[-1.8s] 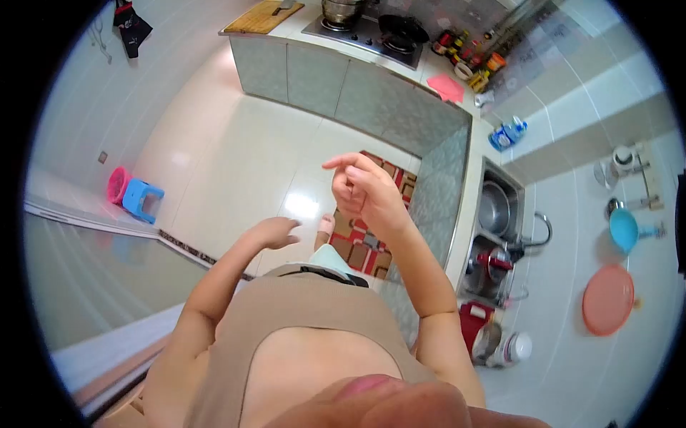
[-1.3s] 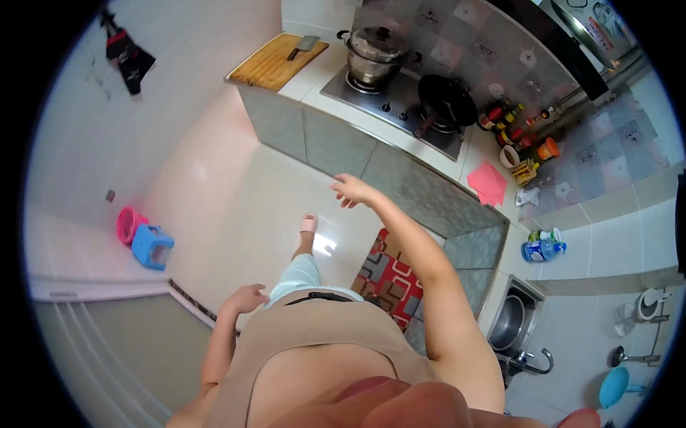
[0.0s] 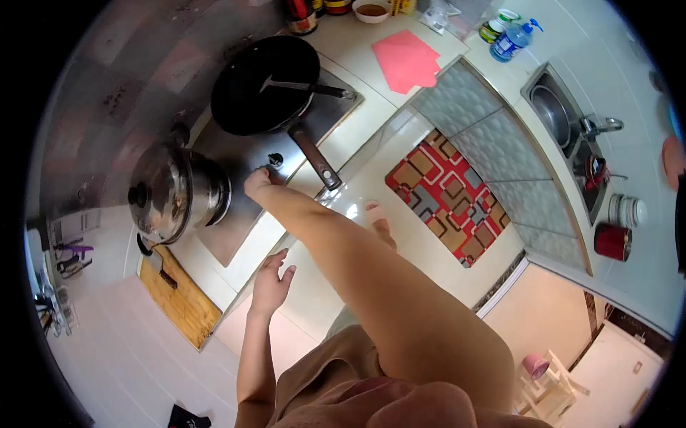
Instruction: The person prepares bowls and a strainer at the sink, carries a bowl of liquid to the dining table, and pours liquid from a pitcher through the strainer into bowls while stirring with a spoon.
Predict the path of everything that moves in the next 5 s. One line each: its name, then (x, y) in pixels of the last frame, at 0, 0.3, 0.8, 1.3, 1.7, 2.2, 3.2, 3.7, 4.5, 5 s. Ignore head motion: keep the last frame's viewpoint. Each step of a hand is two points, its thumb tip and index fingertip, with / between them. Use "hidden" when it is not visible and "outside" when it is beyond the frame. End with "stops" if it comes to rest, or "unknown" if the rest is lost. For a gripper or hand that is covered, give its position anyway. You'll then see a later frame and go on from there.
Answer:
red metal pitcher: (613, 242) (613, 242) (613, 242) (613, 242) (613, 242) (613, 242) (613, 242) (629, 239) (651, 240) (662, 223)
red and black pitcher lid: (593, 171) (593, 171) (593, 171) (593, 171) (593, 171) (593, 171) (602, 173) (589, 172) (597, 184) (605, 182)
left hand: (292, 269)/(286, 252) (302, 274)/(298, 259) (302, 282)/(297, 267) (307, 293)/(301, 279) (313, 305)/(306, 293) (383, 287)/(374, 273) (610, 184)/(607, 168) (601, 178)/(598, 165) (603, 190)/(597, 176) (655, 125)/(650, 124)
right hand: (257, 189)/(257, 186) (256, 188)/(257, 184) (256, 189)/(257, 186) (258, 189)/(256, 186) (256, 189)/(254, 185) (398, 242)/(393, 224) (602, 254)/(599, 256) (624, 251)/(616, 248) (620, 258)/(616, 253) (624, 267)/(625, 274)

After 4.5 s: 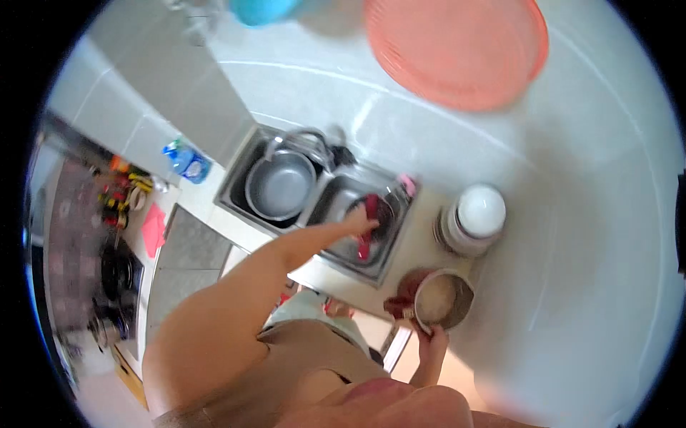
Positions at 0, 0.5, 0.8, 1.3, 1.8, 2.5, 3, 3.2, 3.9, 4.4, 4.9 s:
white-rimmed mesh strainer: hidden (146, 3) outside outside (125, 66) (220, 156) (224, 207) (222, 259) (165, 425) (129, 401) (110, 400)
left hand: (376, 225)/(363, 210) (244, 89)/(239, 105) outside outside (136, 5)/(139, 7) unknown
right hand: (434, 323)/(435, 312) (454, 333)/(475, 337) (410, 323)/(441, 324) (355, 299)/(384, 296) (149, 137)/(179, 80) (228, 178)/(239, 154) (231, 226)/(247, 204) (235, 260)/(232, 242) (178, 427)/(186, 426) (141, 407)/(145, 409) (119, 403)/(120, 404)

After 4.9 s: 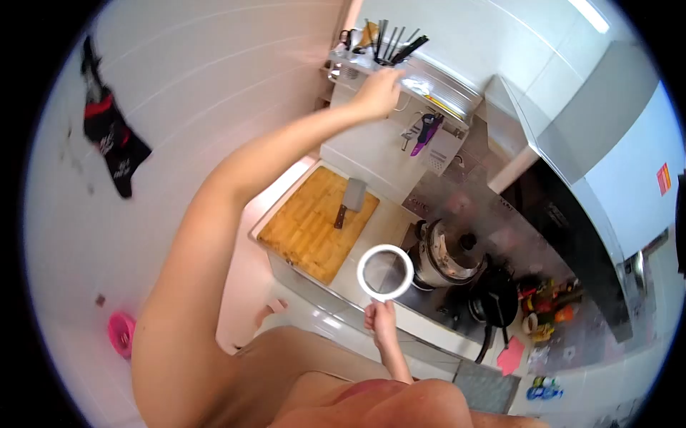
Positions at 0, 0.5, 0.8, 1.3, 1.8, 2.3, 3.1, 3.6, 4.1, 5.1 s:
white-rimmed mesh strainer: (385, 272) (382, 287) (406, 314) outside outside outside outside outside outside outside
metal spoon: hidden hidden hidden (415, 392) outside outside outside outside outside outside
left hand: (398, 85)/(402, 72) (406, 44)/(404, 43) (405, 16)/(404, 16) (440, 394)/(437, 394) outside outside outside outside outside outside
right hand: (374, 300)/(372, 302) (356, 293)/(355, 291) (379, 313)/(373, 317) outside outside outside outside outside unknown

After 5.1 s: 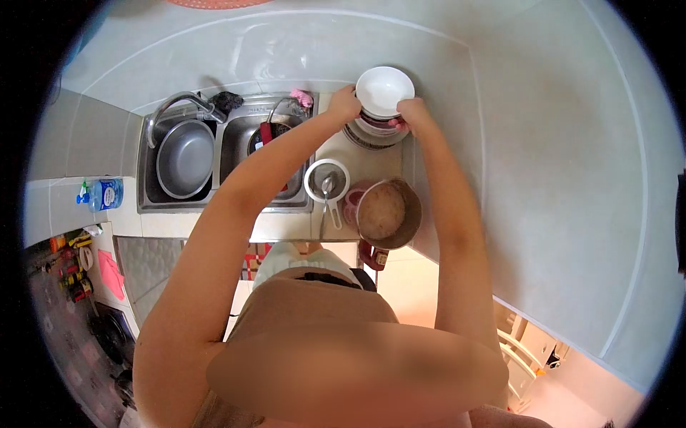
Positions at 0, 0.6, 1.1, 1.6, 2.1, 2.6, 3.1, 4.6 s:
shallow white bowl: (385, 91) (398, 85) (385, 86) (395, 76) (443, 70) (399, 87) (383, 100) (379, 100)
small white bowl: hidden (378, 107) (377, 103) (376, 100) (384, 90) (311, 124) (204, 196) (153, 153)
pink bowl with white inside: (377, 119) (379, 119) (377, 116) (379, 117) (385, 112) (315, 139) (209, 205) (147, 161)
large white bowl: (376, 128) (378, 129) (377, 126) (378, 126) (384, 125) (319, 145) (216, 207) (153, 164)
left hand: (358, 103)/(358, 91) (368, 106)/(352, 97) (364, 115)/(361, 110) (364, 118)/(362, 121) (365, 109)/(363, 112) (286, 147)/(284, 146) (196, 222)/(197, 222) (143, 169)/(143, 167)
right hand: (398, 105)/(394, 106) (409, 103)/(404, 104) (399, 103)/(393, 104) (406, 97)/(401, 92) (443, 92)/(443, 90) (414, 100)/(416, 100) (389, 104)/(392, 109) (188, 140)/(189, 145)

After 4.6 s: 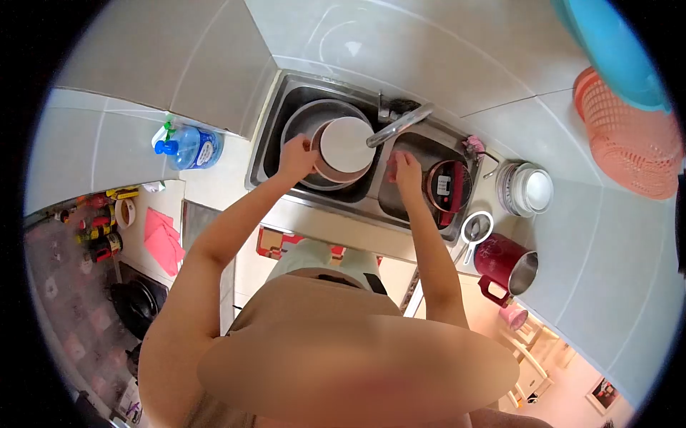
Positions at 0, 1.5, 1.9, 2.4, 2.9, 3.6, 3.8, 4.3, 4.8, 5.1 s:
small white bowl: (347, 144) (350, 169) (373, 190) (395, 229) (369, 210) (285, 222) stops
pink bowl with white inside: (343, 154) (345, 179) (366, 205) (385, 220) (281, 212) (239, 204) (260, 209) (309, 217) (365, 239) (424, 236)
large white bowl: (342, 158) (344, 183) (364, 208) (387, 226) (288, 217) (243, 209) (267, 210) (314, 215) (352, 216) (333, 210)
left hand: (316, 154)/(312, 150) (319, 181)/(313, 178) (339, 199)/(334, 198) (360, 232)/(357, 226) (270, 240)/(266, 233) (228, 230)/(221, 222) (249, 227)/(241, 218) (292, 227)/(282, 217) (327, 238)/(320, 222) (315, 239)/(301, 219)
right hand: (399, 153)/(391, 155) (371, 178)/(372, 187) (396, 190)/(405, 188) (426, 221)/(430, 221) (389, 212)/(391, 214) (294, 209)/(309, 209) (279, 209)/(299, 206) (345, 210)/(347, 202) (405, 238)/(407, 240) (443, 236)/(446, 234)

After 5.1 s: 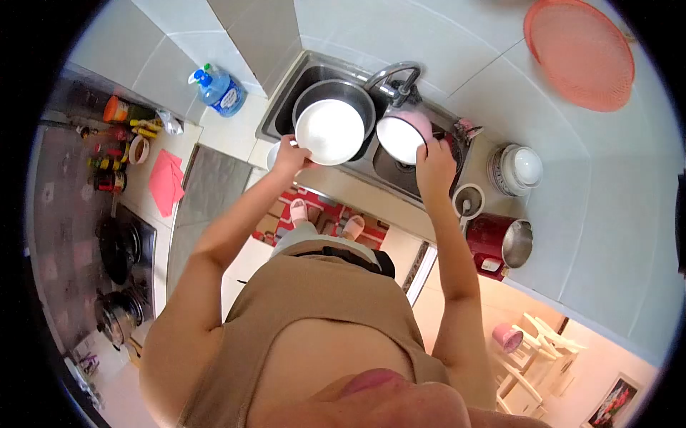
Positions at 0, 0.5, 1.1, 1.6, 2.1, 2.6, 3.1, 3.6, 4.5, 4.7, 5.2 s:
white-rimmed mesh strainer: (468, 201) (468, 201) (468, 201) (461, 191) (337, 90) (332, 100) (357, 101) (353, 108) (343, 100) (351, 112) (357, 105)
metal spoon: (466, 208) (466, 208) (466, 208) (462, 198) (397, 149) (332, 110) (361, 103) (356, 109) hidden hidden hidden
pink bowl with white inside: (404, 136) (345, 187) stops
large white bowl: (329, 132) (333, 137) (396, 147) (373, 137) (321, 87) (328, 60) (352, 128) (392, 207) (390, 201) stops
curved chrome faucet: (394, 68) (394, 68) (394, 68) (394, 68) (394, 68) (394, 68) (394, 68) (394, 68) (394, 85) (401, 92) (401, 92)
left hand: (309, 153)/(300, 139) (317, 160)/(314, 150) (376, 167)/(373, 150) (348, 148)/(344, 139) (305, 89)/(290, 83) (317, 81)/(316, 54) (339, 131)/(317, 125) (374, 217)/(372, 203) (332, 104)/(329, 102) (341, 112)/(335, 113) (346, 109)/(343, 114)
right hand: (424, 146)/(428, 147) (359, 191)/(358, 193) (456, 222)/(474, 220) (448, 213)/(455, 208) (329, 100)/(324, 106) (336, 108)/(334, 114) (372, 114)/(372, 113) (359, 121)/(364, 120) (357, 102)/(357, 109) (384, 80)/(385, 79) (365, 104)/(368, 106)

